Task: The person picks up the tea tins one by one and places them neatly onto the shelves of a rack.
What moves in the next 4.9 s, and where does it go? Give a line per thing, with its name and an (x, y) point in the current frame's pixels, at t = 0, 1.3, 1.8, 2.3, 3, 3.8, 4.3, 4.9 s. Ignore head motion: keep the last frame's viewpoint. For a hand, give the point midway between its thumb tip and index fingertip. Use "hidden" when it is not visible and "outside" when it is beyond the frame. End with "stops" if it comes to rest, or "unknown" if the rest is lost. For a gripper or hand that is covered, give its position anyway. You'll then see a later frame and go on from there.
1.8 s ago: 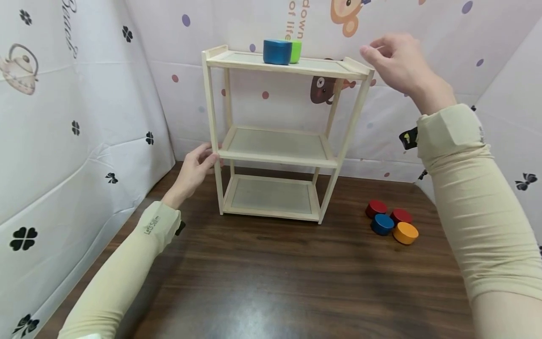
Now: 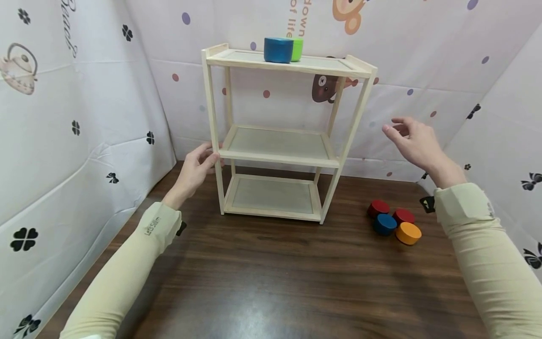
red round tea tin: (379, 208) (379, 208) (379, 208) (379, 208) (377, 205) (375, 203) (375, 196) (378, 186)
right hand: (393, 120) (389, 167) (387, 185) (381, 197) (379, 205) (378, 202) (378, 194) (379, 183)

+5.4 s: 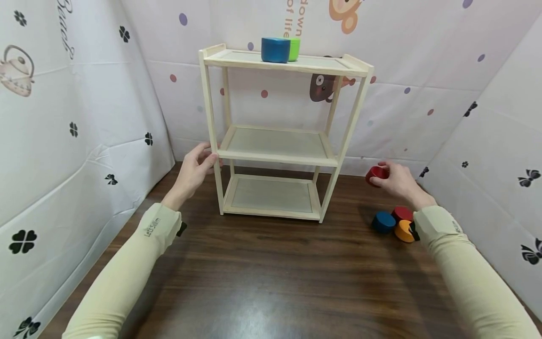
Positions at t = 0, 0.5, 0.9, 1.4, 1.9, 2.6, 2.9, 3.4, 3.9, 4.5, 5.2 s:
red round tea tin: (376, 175) (378, 169) (378, 162) (378, 155) (377, 145) (381, 121) (380, 114) (384, 101) (384, 85) (383, 65) (371, 48)
right hand: (378, 172) (380, 163) (380, 157) (378, 150) (378, 138) (385, 110) (385, 102) (391, 88) (392, 70) (389, 49) (377, 31)

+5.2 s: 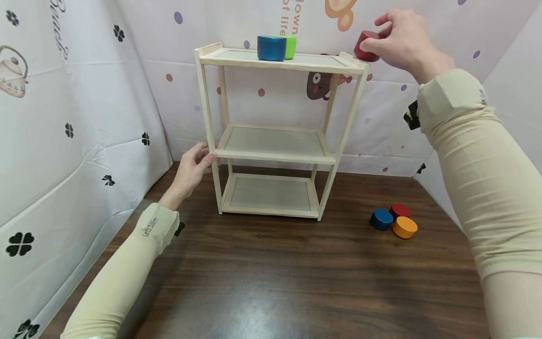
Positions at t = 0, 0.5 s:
red round tea tin: (367, 46) (352, 43)
right hand: (373, 29) (356, 26)

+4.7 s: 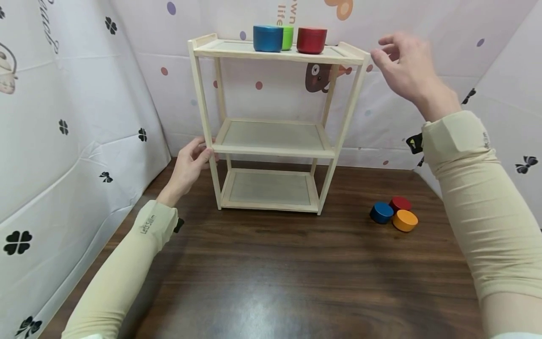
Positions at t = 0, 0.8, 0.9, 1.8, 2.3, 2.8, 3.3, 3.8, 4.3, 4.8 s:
right hand: (383, 40) (388, 79) (388, 84) (398, 125) (395, 152) (385, 179) (379, 199) (380, 206) stops

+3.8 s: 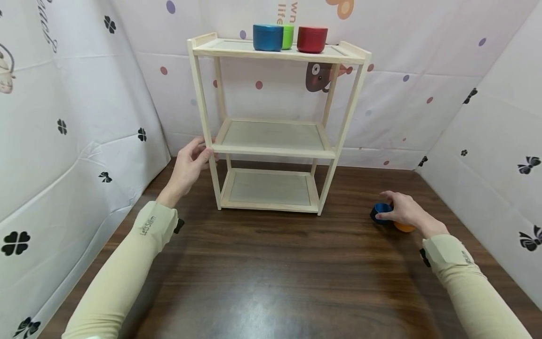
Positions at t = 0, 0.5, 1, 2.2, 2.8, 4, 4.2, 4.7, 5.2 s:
blue round tea tin: (381, 212) (382, 212) (382, 211) (379, 190) (376, 176) (377, 157) (378, 152) (378, 138) (376, 135)
right hand: (381, 207) (383, 210) (384, 208) (382, 187) (377, 172) (379, 151) (380, 147) (380, 130) (379, 127)

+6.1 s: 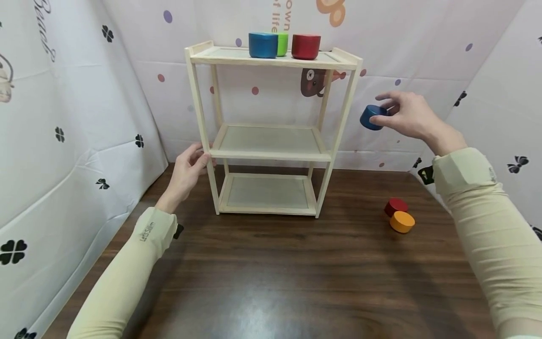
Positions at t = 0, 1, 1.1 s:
blue round tea tin: (373, 117) (375, 88) (376, 84)
right hand: (377, 105) (384, 74) (386, 69)

